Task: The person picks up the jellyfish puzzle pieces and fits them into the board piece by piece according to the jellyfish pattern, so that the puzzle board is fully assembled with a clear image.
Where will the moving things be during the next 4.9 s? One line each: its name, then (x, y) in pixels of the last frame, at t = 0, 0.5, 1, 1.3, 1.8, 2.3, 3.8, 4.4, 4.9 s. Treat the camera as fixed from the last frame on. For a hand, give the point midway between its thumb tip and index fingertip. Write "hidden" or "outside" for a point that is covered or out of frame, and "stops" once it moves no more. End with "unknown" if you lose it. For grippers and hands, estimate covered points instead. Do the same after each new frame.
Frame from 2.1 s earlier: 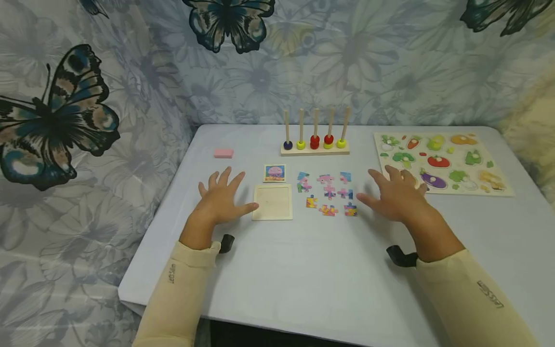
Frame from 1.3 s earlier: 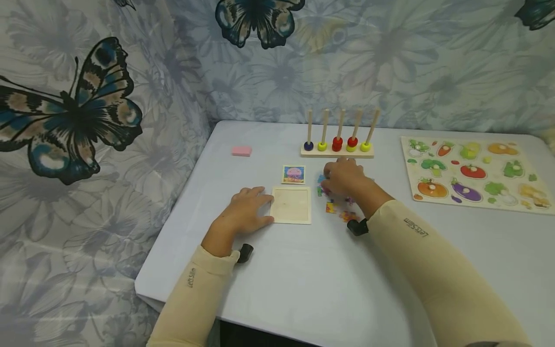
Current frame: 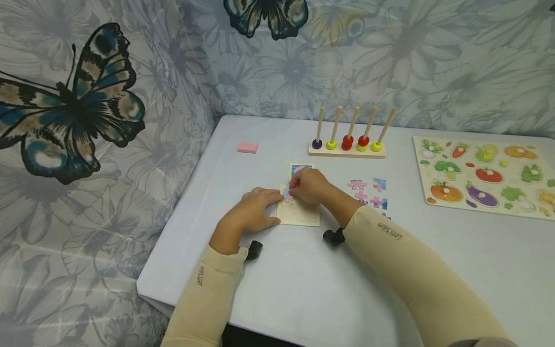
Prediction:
pink jellyfish-head edge puzzle piece: (356, 184) (356, 184) (356, 184) (356, 184) (336, 181) (298, 193) stops
blue corner puzzle piece: (380, 184) (380, 184) (380, 184) (380, 184) (380, 184) (380, 184) (379, 183) (341, 183) (310, 195)
left hand: (289, 209) (292, 208) (296, 207) (297, 208) (296, 208) (298, 206) (307, 211) stops
right hand: (298, 193) (301, 188) (363, 180) (367, 186) (347, 182) (308, 192) (387, 187) (350, 184) (317, 194)

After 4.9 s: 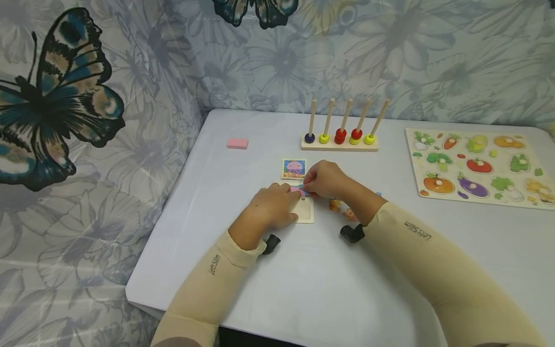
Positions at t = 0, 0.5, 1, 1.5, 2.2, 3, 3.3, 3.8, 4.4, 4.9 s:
green and pink edge puzzle piece: (328, 187) (328, 187) (328, 187) (327, 186) (281, 199) stops
pink and purple center puzzle piece: (356, 193) (356, 193) (356, 193) (356, 193) (356, 193) (356, 193) (356, 193) (356, 193) (353, 188) (302, 195)
left hand: (306, 206) (307, 207) (305, 204) (289, 203) (284, 199) (285, 194) (284, 195) (290, 195) stops
right hand: (312, 190) (313, 187) (328, 182) (337, 188) (293, 198) (292, 194) (299, 187) (353, 188) (359, 188) (311, 191)

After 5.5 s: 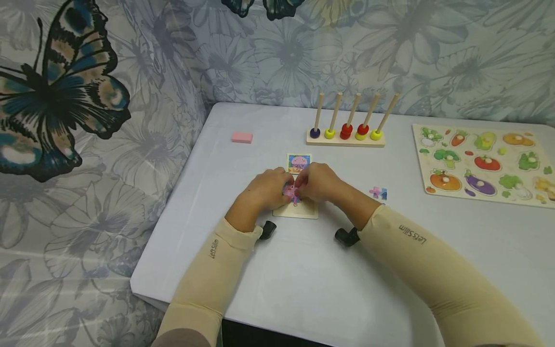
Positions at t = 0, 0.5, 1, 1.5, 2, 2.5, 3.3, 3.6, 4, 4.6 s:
pink and blue edge puzzle piece: (378, 193) (378, 193) (378, 193) (379, 192) (379, 192) (369, 187) (306, 197) stops
left hand: (299, 192) (299, 192) (303, 196) (304, 196) (308, 195) (309, 195) (309, 194) (309, 194) stops
right hand: (304, 192) (315, 185) (370, 180) (388, 191) (386, 192) (376, 188) (313, 195) (319, 190) stops

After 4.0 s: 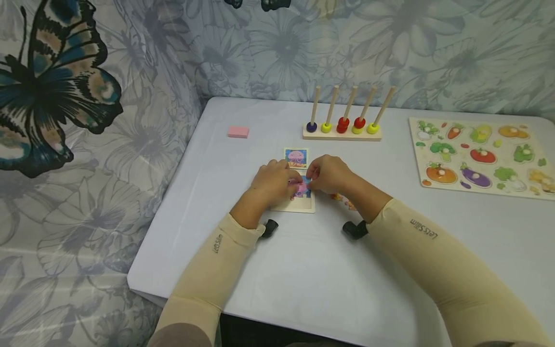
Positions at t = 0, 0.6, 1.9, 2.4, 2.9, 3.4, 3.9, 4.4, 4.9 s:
yellow corner puzzle piece: (336, 197) (336, 197) (288, 197) (279, 199) stops
left hand: (308, 185) (309, 186) (291, 181) (291, 180) (289, 183) (289, 186) (290, 187) (295, 199) (293, 201)
right hand: (316, 184) (316, 182) (300, 193) (289, 195) (290, 191) (290, 190) (316, 182) (364, 205) (356, 203)

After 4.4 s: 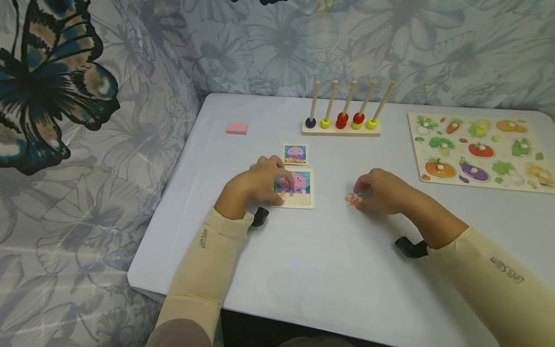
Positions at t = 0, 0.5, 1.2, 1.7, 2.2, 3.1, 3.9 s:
orange and pink edge puzzle piece: (355, 200) (345, 198) (289, 197) (289, 197) (292, 200) (292, 200) hidden
blue and orange corner puzzle piece: (379, 199) (379, 199) (379, 199) (379, 199) (379, 199) (371, 197) (301, 197)
left hand: (295, 195) (292, 198) (293, 194) (293, 193) (297, 194) (305, 197) (309, 195)
right hand: (363, 201) (356, 199) (299, 197) (305, 195) (348, 183) (380, 196) (313, 196)

